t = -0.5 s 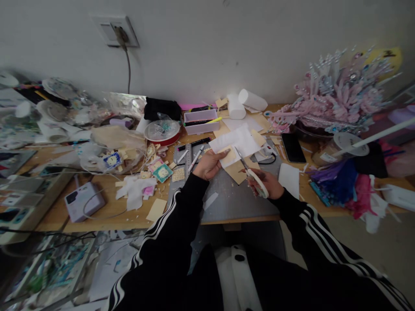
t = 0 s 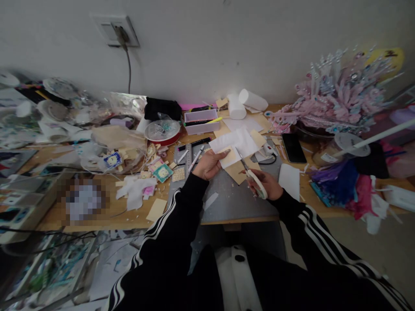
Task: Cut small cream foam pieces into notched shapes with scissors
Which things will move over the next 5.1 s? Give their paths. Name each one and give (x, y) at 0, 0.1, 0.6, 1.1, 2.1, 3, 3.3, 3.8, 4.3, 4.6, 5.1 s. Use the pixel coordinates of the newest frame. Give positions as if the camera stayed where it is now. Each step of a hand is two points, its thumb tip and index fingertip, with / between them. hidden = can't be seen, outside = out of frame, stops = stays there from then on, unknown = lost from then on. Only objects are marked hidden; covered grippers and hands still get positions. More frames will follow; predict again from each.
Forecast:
white-handled scissors: (251, 175) (251, 175) (251, 175) (252, 172) (247, 170) (248, 169) (248, 169) (265, 167) (270, 165) (261, 170) (257, 170)
small cream foam piece: (228, 157) (228, 157) (229, 158) (230, 159) (229, 159) (229, 161) (229, 161) (228, 158) (222, 165) (223, 170) (224, 170)
thin white paper sheet: (224, 143) (224, 143) (223, 145) (223, 146) (223, 145) (224, 148) (224, 148) (223, 146) (226, 150) (228, 155) (229, 155)
left hand: (231, 152)/(231, 144) (231, 152)/(230, 144) (232, 152)/(231, 145) (234, 154)/(232, 145) (234, 154)/(232, 144) (236, 158)/(234, 151) (235, 158)/(233, 150) (233, 155)/(231, 147) (229, 165)/(231, 152) (230, 171)/(233, 159) (231, 173)/(234, 162)
right hand: (246, 184)/(240, 174) (246, 184)/(240, 174) (247, 184)/(242, 174) (247, 178)/(240, 172) (239, 178)/(236, 170) (239, 172)/(247, 174) (237, 173)/(243, 173) (269, 167)/(250, 170) (271, 174)/(261, 170) (260, 179)/(253, 173) (253, 179)/(248, 173)

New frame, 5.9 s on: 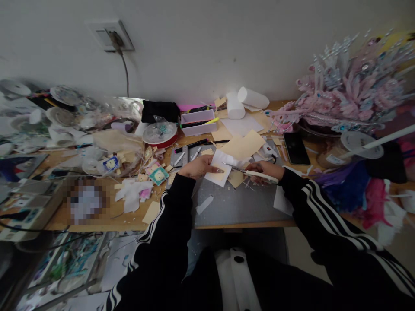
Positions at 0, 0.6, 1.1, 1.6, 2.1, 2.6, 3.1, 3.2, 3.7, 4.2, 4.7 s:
right hand: (249, 183)/(246, 175) (249, 182)/(245, 175) (247, 182)/(244, 175) (246, 182)/(243, 175) (245, 182)/(241, 174) (243, 183)/(241, 175) (243, 182)/(240, 174) (243, 183)/(240, 174) stops

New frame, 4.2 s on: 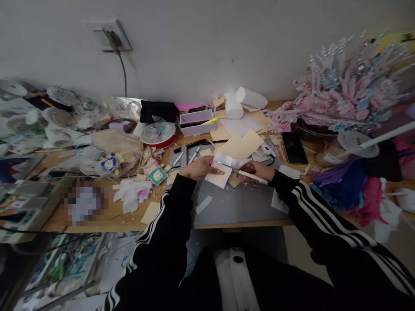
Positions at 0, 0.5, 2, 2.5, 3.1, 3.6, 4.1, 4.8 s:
white-handled scissors: (243, 173) (243, 174) (242, 173) (242, 172) (253, 149) (238, 150) (240, 150) (239, 154)
small cream foam piece: (219, 175) (219, 177) (220, 177) (220, 177) (221, 158) (223, 155) (223, 156) (227, 165)
thin white paper sheet: (226, 160) (227, 161) (227, 160) (227, 159) (241, 159) (230, 150) (230, 151) (229, 156)
left hand: (225, 177)/(230, 166) (226, 180)/(230, 168) (226, 179)/(234, 160) (225, 179)/(233, 159) (224, 154)/(213, 134) (226, 152)/(224, 143) (229, 155)/(226, 145) (232, 166)/(230, 168)
right hand: (240, 183)/(238, 174) (239, 184)/(238, 174) (238, 184)/(237, 175) (239, 183)/(238, 174) (246, 157)/(250, 147) (225, 155)/(237, 149) (227, 155)/(240, 148) (229, 162)/(239, 150)

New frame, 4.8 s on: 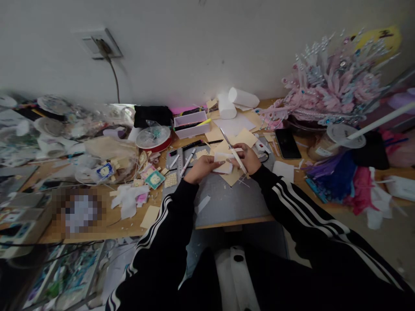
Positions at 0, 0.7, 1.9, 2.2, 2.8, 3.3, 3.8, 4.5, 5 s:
white-handled scissors: (233, 152) (241, 152) (240, 158) (240, 157) (245, 153) stops
small cream foam piece: (223, 164) (217, 152) (217, 152) (217, 152) (229, 163) (230, 163) (231, 163) (232, 164) (229, 162)
thin white paper sheet: (224, 155) (218, 147) (217, 146) (218, 146) (228, 156) stops
left hand: (228, 164)/(226, 166) (220, 152)/(221, 151) (219, 152)/(221, 151) (220, 151)/(222, 152) (232, 162)/(233, 164) (233, 163)/(235, 165) (234, 162)/(235, 164) (236, 166)/(237, 166) (233, 160)/(233, 163)
right hand: (224, 161)/(233, 149) (230, 154)/(235, 153) (230, 161)/(237, 167) (230, 162)/(236, 163) (231, 160)/(238, 153) stops

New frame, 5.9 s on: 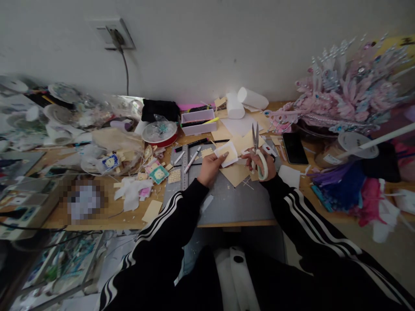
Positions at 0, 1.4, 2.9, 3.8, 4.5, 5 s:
white-handled scissors: (257, 154) (237, 176) (239, 177) (235, 177) stops
small cream foam piece: (226, 155) (216, 146) (211, 145) (212, 146) stops
left hand: (231, 153)/(231, 157) (218, 144)/(218, 146) (212, 144)/(214, 144) (214, 144)/(215, 145) stops
right hand: (248, 151)/(249, 152) (227, 184)/(231, 183) (231, 188)/(229, 179) (228, 184)/(225, 180) (227, 185)/(225, 181) (225, 187)/(227, 183)

